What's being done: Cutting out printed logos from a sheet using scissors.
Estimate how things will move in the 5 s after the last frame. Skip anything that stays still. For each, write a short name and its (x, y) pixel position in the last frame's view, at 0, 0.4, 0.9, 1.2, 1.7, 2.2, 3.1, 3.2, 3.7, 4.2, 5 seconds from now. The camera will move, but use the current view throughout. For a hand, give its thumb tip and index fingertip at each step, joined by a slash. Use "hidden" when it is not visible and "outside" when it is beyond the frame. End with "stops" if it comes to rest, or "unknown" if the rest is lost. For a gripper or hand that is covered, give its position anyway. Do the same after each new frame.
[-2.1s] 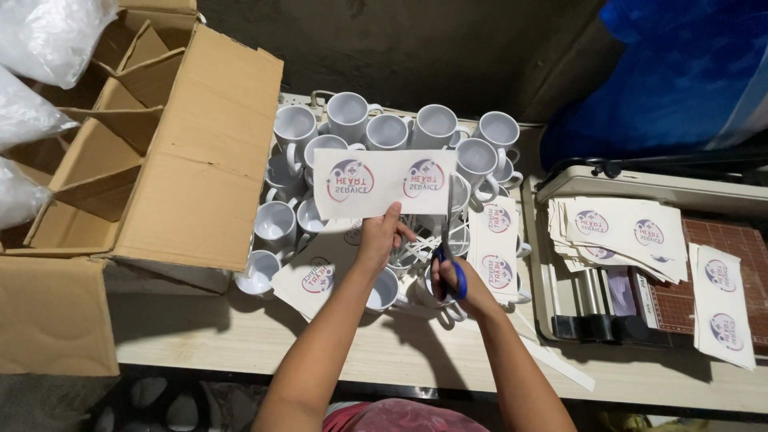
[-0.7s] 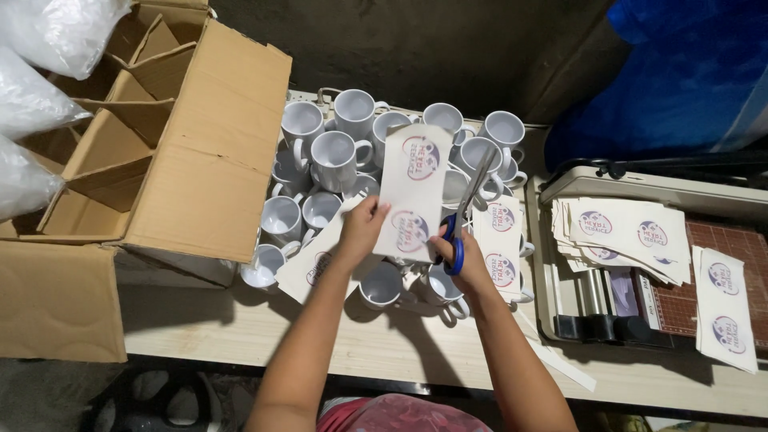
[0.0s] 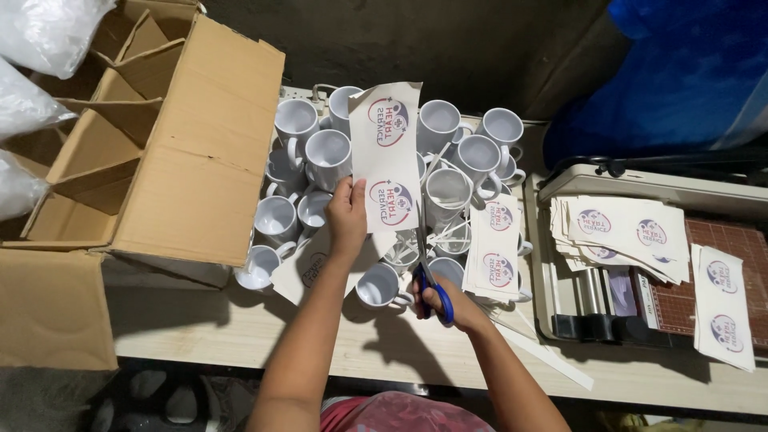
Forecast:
blue-handled scissors: (424, 264) (422, 265) (431, 257) (432, 261) (444, 269) (453, 264) (454, 234) (458, 214) (501, 190) (489, 203) (442, 253)
paper sheet with two logos: (388, 158) (386, 160) (401, 175) (407, 182) (420, 199) (426, 209) (419, 202) (419, 212) (410, 191) (393, 182) (384, 181)
left hand: (364, 182)/(362, 185) (361, 181)/(362, 188) (375, 195)/(375, 205) (379, 201)/(383, 202) (392, 212)/(394, 216) (400, 221)/(403, 222) (394, 212)/(396, 208) (386, 211)/(389, 208) (406, 239)/(406, 226) (415, 203)/(418, 204) (406, 195)/(415, 198)
right hand: (428, 293)/(415, 292) (418, 286)/(419, 296) (418, 269)/(424, 284) (417, 269)/(421, 283) (427, 257)/(425, 271) (436, 248)/(426, 246) (438, 221)/(426, 234) (463, 215)/(434, 232) (468, 193)/(462, 184) (459, 219)/(454, 217) (435, 277)/(431, 280)

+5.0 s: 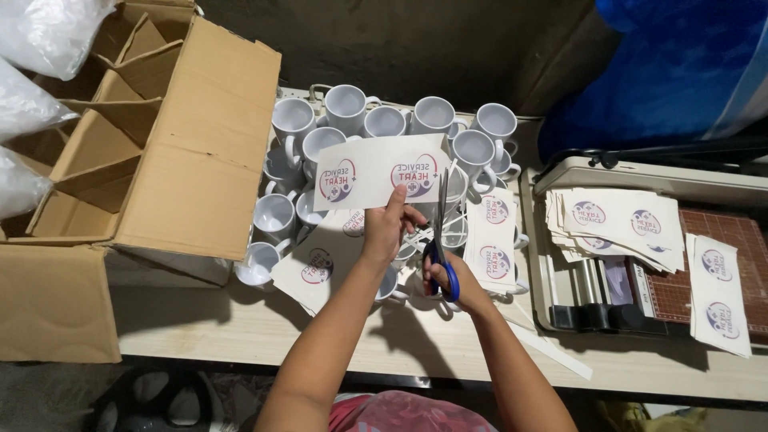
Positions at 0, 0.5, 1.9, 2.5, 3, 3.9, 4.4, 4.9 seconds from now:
blue-handled scissors: (438, 244) (440, 238) (473, 191) (417, 260) (419, 260) (435, 255) (443, 255) (447, 248)
paper sheet with two logos: (379, 174) (383, 178) (413, 196) (380, 151) (385, 152) (415, 175) (424, 186) (422, 202)
left hand: (400, 187)/(410, 190) (404, 192)/(414, 196) (399, 216)/(401, 215) (371, 180)/(368, 189) (375, 180)/(373, 189) (400, 199)/(400, 207) (409, 211)/(412, 216) (411, 224)/(415, 224)
right hand: (431, 267)/(428, 271) (441, 260)/(429, 262) (445, 213)/(448, 209) (422, 292)/(405, 283) (411, 278)/(415, 285) (416, 256)/(418, 267) (421, 252)/(419, 246) (426, 242)/(421, 237)

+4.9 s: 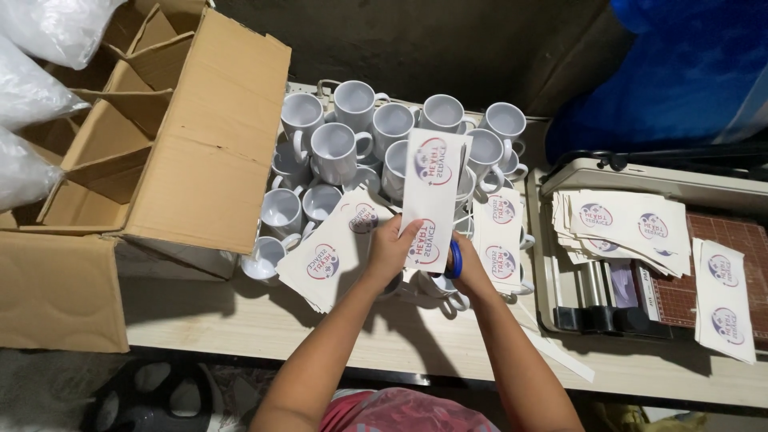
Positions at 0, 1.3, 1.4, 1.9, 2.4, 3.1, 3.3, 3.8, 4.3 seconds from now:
blue-handled scissors: (455, 247) (562, 221) (562, 229) (540, 237) (530, 234) (527, 238) (530, 236) (407, 213) (395, 211)
paper sheet with two logos: (432, 200) (490, 224) (512, 229) (516, 238) (506, 235) stops
left hand: (420, 222)/(423, 223) (447, 247)/(446, 246) (471, 253)/(471, 251) (497, 251)/(492, 233) (488, 255)/(486, 240) (431, 238)/(427, 228) (410, 235)/(404, 225) (387, 239)/(374, 220) (382, 233)/(374, 225)
right hand: (434, 241)/(428, 235) (528, 228)/(530, 227) (533, 238)/(534, 235) (525, 243)/(534, 243) (519, 239)/(535, 237) (512, 244)/(534, 243) (515, 245)/(537, 245) (409, 231)/(412, 222) (386, 211)/(398, 209)

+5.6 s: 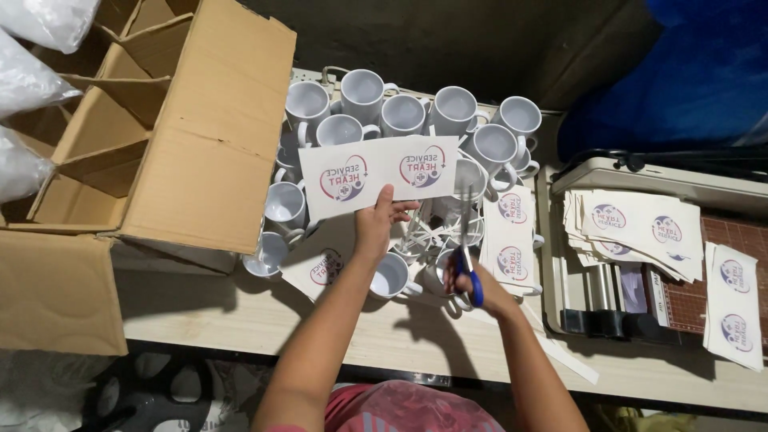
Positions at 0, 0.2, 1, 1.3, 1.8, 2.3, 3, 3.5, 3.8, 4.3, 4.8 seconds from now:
blue-handled scissors: (466, 248) (449, 248) (455, 234) (453, 238) (459, 235) (451, 239) (433, 267) (432, 267) (439, 255) (453, 268) (463, 255)
paper sheet with two logos: (380, 174) (381, 173) (393, 182) (390, 187) (392, 199) (399, 173) (399, 157) (402, 162) (416, 173) (430, 190) (437, 201)
left hand: (389, 186)/(399, 183) (390, 185)/(401, 182) (397, 193)/(409, 195) (399, 199)/(410, 201) (385, 214)/(385, 215) (384, 183)/(380, 187) (381, 170)/(369, 185) (383, 172)/(372, 189) (394, 183)/(383, 198) (409, 196)/(403, 208) (414, 205)/(413, 213)
right hand: (464, 280)/(447, 262) (452, 281)/(432, 267) (453, 255)/(439, 259) (448, 252)/(441, 263) (458, 253)/(439, 261) (433, 261)/(432, 258) (437, 302)/(421, 292) (423, 290)/(425, 296) (426, 274)/(428, 285) (432, 266)/(434, 279) (438, 250)/(432, 257)

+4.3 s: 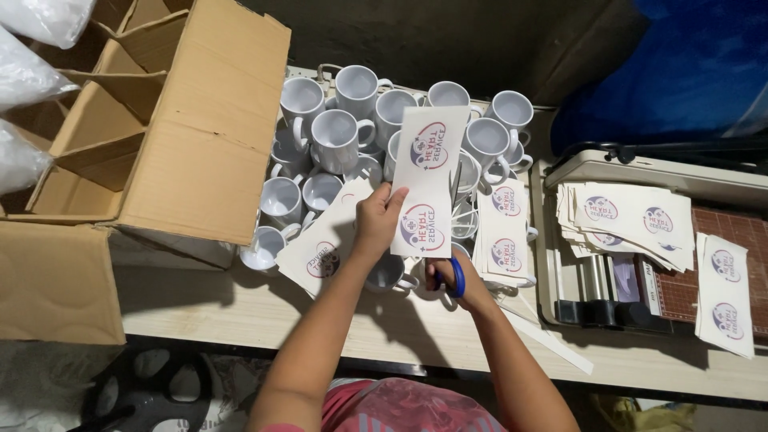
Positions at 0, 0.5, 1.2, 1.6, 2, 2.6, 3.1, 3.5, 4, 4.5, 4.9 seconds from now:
blue-handled scissors: (451, 262) (461, 248) (461, 244) (460, 245) (485, 205) (503, 200) (444, 255) (442, 248) (442, 246) (442, 239) (446, 241)
paper sheet with two logos: (427, 184) (434, 195) (434, 208) (426, 216) (399, 259) (396, 205) (373, 181) (376, 185) (377, 183) (384, 189) (387, 195)
left hand: (407, 189)/(401, 202) (412, 198)/(411, 207) (415, 211)/(414, 216) (410, 219)/(409, 226) (385, 249)/(380, 253) (418, 226)/(420, 239) (388, 186)/(398, 197) (393, 189)/(402, 200) (394, 188)/(402, 199) (399, 196)/(405, 217) (400, 209)/(401, 223)
right hand: (430, 259)/(432, 273) (436, 244)/(430, 251) (443, 238)/(436, 233) (441, 238)/(434, 242) (463, 228)/(460, 227) (463, 214)/(468, 211) (450, 285)/(429, 275) (447, 274)/(431, 275) (432, 265)/(433, 274) (433, 255)/(434, 268) (440, 251)/(436, 263)

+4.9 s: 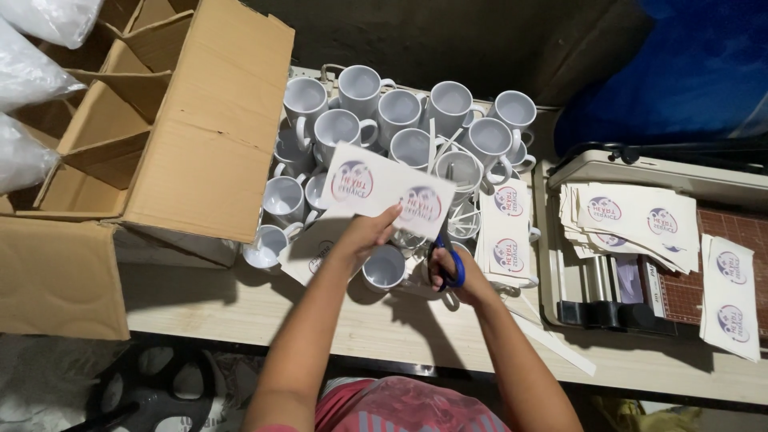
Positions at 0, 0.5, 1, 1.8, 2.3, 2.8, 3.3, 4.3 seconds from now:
blue-handled scissors: (445, 238) (463, 201) (429, 246) (433, 237) (438, 237) (451, 245) (461, 235) (458, 233)
paper sheet with two logos: (386, 192) (420, 189) (393, 129) (408, 136) (416, 151) (428, 166) (436, 183) (431, 203)
left hand: (399, 206)/(400, 220) (407, 206)/(407, 206) (377, 149)/(374, 159) (386, 154)/(380, 170) (397, 168)/(399, 177) (407, 181)/(412, 182) (416, 195)/(416, 202) (414, 214)/(416, 220)
right hand: (439, 248)/(436, 260) (432, 231)/(433, 222) (432, 280)/(417, 272) (432, 256)/(423, 265) (424, 246)/(427, 257) (433, 236)/(431, 242) (437, 226)/(430, 227) (440, 223)/(431, 215)

